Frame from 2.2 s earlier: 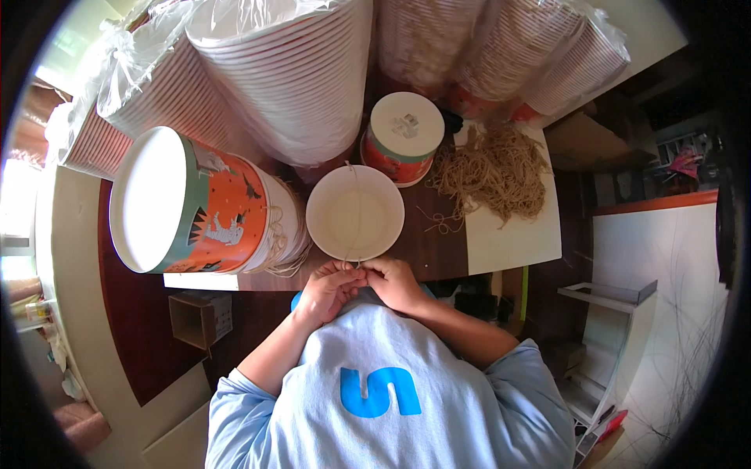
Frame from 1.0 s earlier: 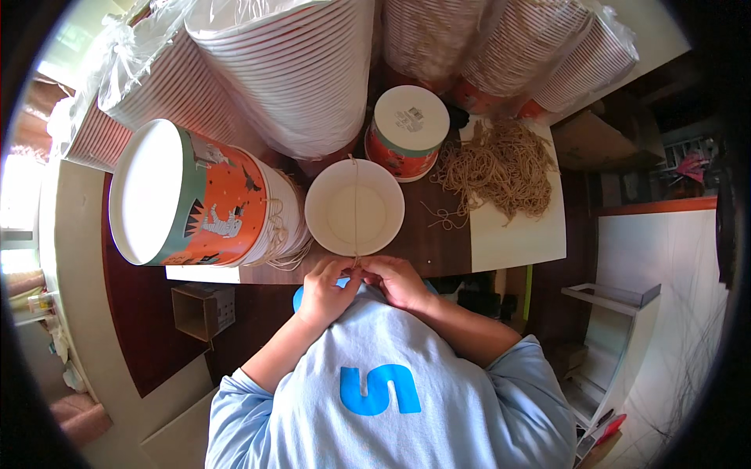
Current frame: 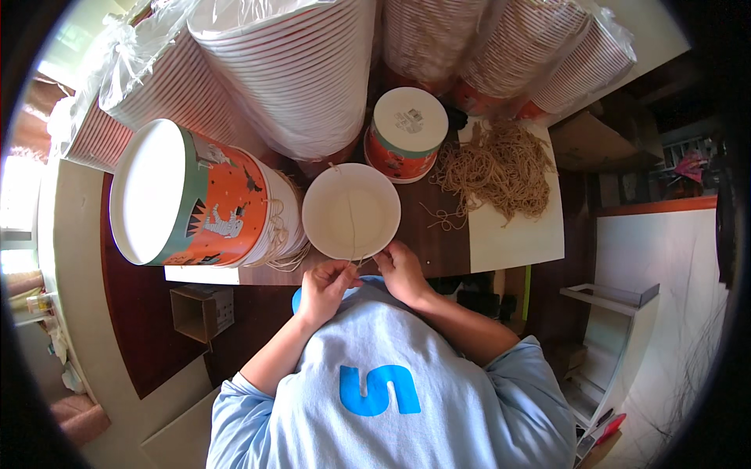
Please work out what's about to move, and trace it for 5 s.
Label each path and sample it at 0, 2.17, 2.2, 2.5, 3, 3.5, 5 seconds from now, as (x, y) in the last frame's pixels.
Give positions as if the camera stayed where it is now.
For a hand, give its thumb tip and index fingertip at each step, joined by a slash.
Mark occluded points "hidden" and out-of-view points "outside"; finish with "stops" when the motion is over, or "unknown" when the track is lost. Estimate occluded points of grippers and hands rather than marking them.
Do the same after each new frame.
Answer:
orange printed paper bucket: (351, 212) (284, 291) (263, 300) (117, 209) (183, 194) stops
orange printed paper bucket: (407, 131) (407, 131) (407, 131) (407, 131) (407, 131) (409, 150) (370, 246)
short stack of orange paper buckets: (401, 158) (401, 158) (401, 158) (401, 158) (401, 158) (385, 172) (400, 151)
left hand: (350, 268)/(357, 271) (288, 413)/(244, 312) (266, 406)/(221, 318) (129, 300)/(91, 240) (234, 273)/(174, 262) (364, 205)/(362, 199) (342, 216)/(347, 197)
right hand: (375, 252)/(375, 248) (442, 272)/(413, 227) (397, 291)/(363, 234) (209, 205)/(166, 138) (337, 186)/(333, 163) (426, 157)/(435, 146) (416, 218)/(417, 221)

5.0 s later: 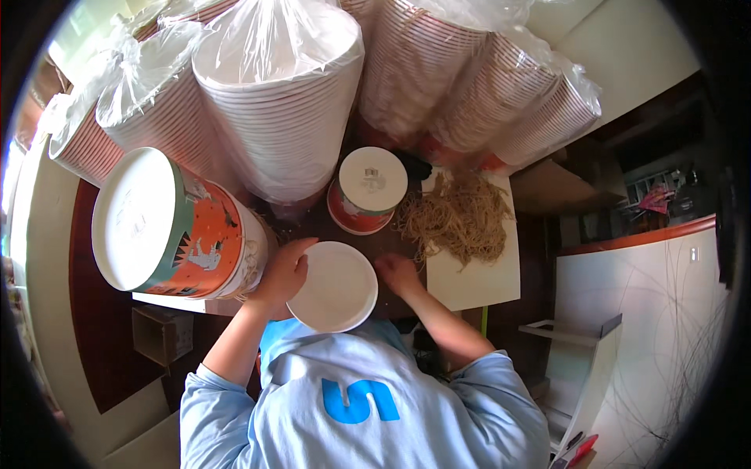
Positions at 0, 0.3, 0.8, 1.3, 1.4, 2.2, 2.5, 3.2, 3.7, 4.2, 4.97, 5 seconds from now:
piece of jute twine: hidden (404, 244) (376, 262) (377, 254) (381, 271) (334, 298) (336, 305) (341, 313) (343, 325) (340, 341) (329, 317) (330, 312)
left hand: (308, 257)/(314, 239) (306, 255)/(312, 239) (376, 271)/(375, 256) (316, 261)/(320, 259) (309, 272)/(313, 271) (317, 290)/(329, 299) (325, 294)/(336, 314) (332, 308)/(338, 314) (335, 329)/(337, 328) (331, 344)/(335, 342) (320, 328)/(323, 321) (316, 321)/(318, 313)
right hand: (377, 262)/(377, 265) (385, 253)/(390, 250) (386, 271)/(389, 261) (436, 260)/(436, 250) (447, 268)/(447, 254) (348, 302)/(343, 296) (350, 309)/(344, 301) (352, 313)/(343, 306) (353, 328)/(348, 322) (350, 344)/(345, 338) (341, 314)/(339, 309) (342, 306)/(340, 300)

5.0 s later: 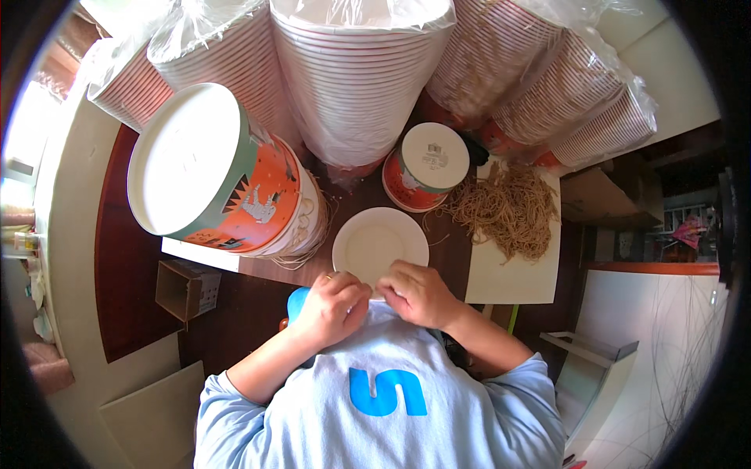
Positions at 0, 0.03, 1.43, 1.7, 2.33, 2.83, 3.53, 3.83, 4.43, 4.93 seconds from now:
orange printed paper bucket: (380, 253) (380, 253) (379, 259) (378, 261) (384, 262) (397, 258) stops
piece of jute twine: (374, 291) (376, 285) (404, 237) (403, 237) (401, 233) (426, 238) stops
left hand: (362, 300)/(367, 294) (359, 294)/(363, 285) (345, 237)/(355, 217) (347, 233)/(357, 219) (359, 231)/(356, 223) (353, 248)/(358, 237) (350, 245)/(357, 236) (350, 244)/(357, 236) (353, 245)/(359, 241) (351, 246)/(353, 247)
right hand: (387, 289)/(386, 283) (389, 280)/(389, 274) (409, 239)/(412, 237) (409, 239)/(411, 238) (407, 234)/(410, 231) (377, 243)/(378, 240) (371, 237)/(371, 235) (371, 238)/(371, 237) (367, 242)/(366, 241) (370, 243)/(371, 234)

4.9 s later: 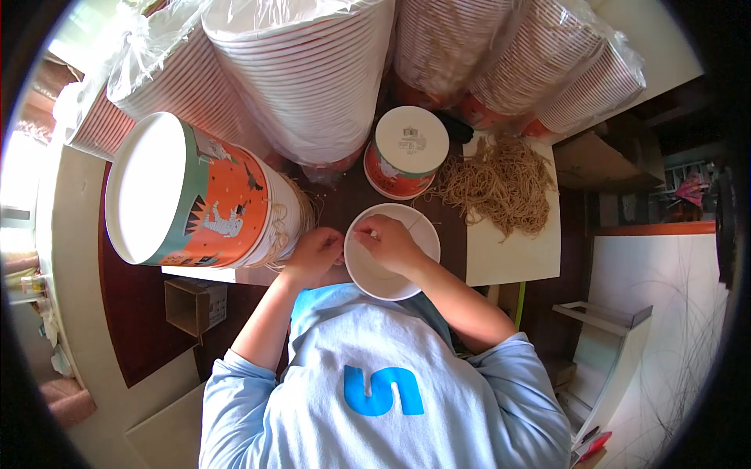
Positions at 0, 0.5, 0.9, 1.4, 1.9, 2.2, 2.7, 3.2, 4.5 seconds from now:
orange printed paper bucket: (392, 251) (394, 248) (400, 220) (404, 222) (393, 220) (393, 219) (394, 218) (393, 220) (366, 215)
piece of jute twine: (412, 225) (358, 254) (366, 236) (359, 253) (360, 262) (362, 262) (362, 263) (364, 264) (365, 268)
left hand: (340, 244)/(343, 244) (325, 258)/(334, 261) (349, 262)/(356, 263) (349, 268)/(355, 268) (359, 284)/(363, 278) (360, 285)/(363, 278) (354, 278)/(357, 258) (356, 274)/(357, 264) (366, 275)/(369, 277)
right hand: (357, 238)/(358, 229) (384, 307)/(393, 296) (399, 277)/(399, 272) (370, 289)/(377, 288) (364, 280)/(370, 273) (367, 279)/(372, 275) (366, 282)/(368, 278) (366, 282)/(369, 278) (368, 268)/(365, 268)

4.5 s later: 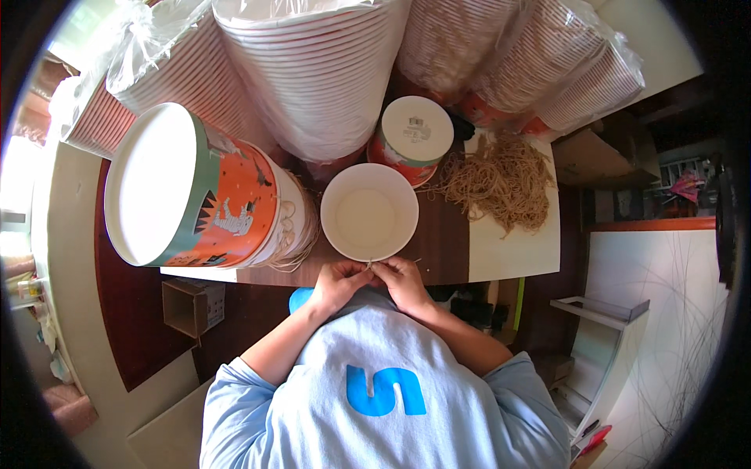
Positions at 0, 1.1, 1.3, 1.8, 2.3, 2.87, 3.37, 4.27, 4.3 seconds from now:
piece of jute twine: (370, 265) (365, 260) (366, 260) (365, 262) (363, 262) (363, 263) (363, 264) (359, 282) (360, 281)
left hand: (370, 273)/(373, 274) (362, 270)/(356, 265) (361, 272)/(361, 264) (361, 275)/(361, 264) (359, 272)/(359, 266) (354, 266)/(356, 265) (355, 267)/(358, 267) (357, 302)/(362, 300) (356, 303)/(361, 301)
right hand: (373, 265)/(369, 265) (374, 261)/(367, 260) (373, 261)/(367, 261) (373, 262)/(366, 262) (373, 261)/(365, 262) (372, 260)/(367, 256) (377, 253)/(378, 249) (381, 274)/(377, 271) (383, 272)/(379, 270)

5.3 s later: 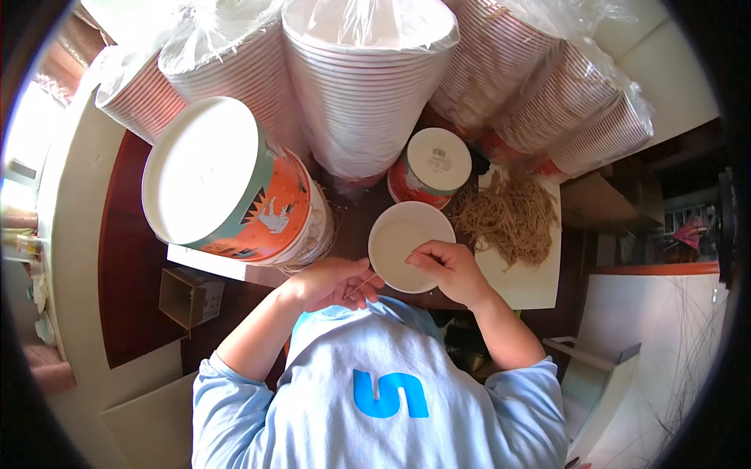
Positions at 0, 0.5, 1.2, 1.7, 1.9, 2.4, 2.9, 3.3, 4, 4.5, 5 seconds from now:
orange printed paper bucket: (412, 246) (413, 243) (413, 243) (413, 243) (413, 243) (413, 243) (403, 253) (399, 268) (409, 265) stops
piece of jute twine: (378, 274) (390, 296) (381, 279) (384, 283) (383, 283) (383, 283) (428, 261) (424, 283) (406, 245) (379, 248) (374, 248)
left hand: (366, 262)/(380, 283) (382, 288)/(383, 300) (377, 277)/(381, 286) (377, 289)/(376, 287) (376, 291)/(379, 287) (379, 287)/(380, 285) (372, 226)/(369, 215) (374, 237)/(375, 232) (372, 261)/(369, 243) (366, 260)/(366, 246) (363, 252)/(368, 243)
right hand: (412, 261)/(410, 259) (395, 300)/(388, 250) (390, 281)/(387, 275) (390, 289)/(392, 283) (390, 290)/(392, 284) (393, 289)/(394, 281) (426, 226)/(427, 224) (424, 240)/(426, 238) (402, 243)/(403, 239) (385, 251)/(385, 248) (383, 248)/(381, 244)

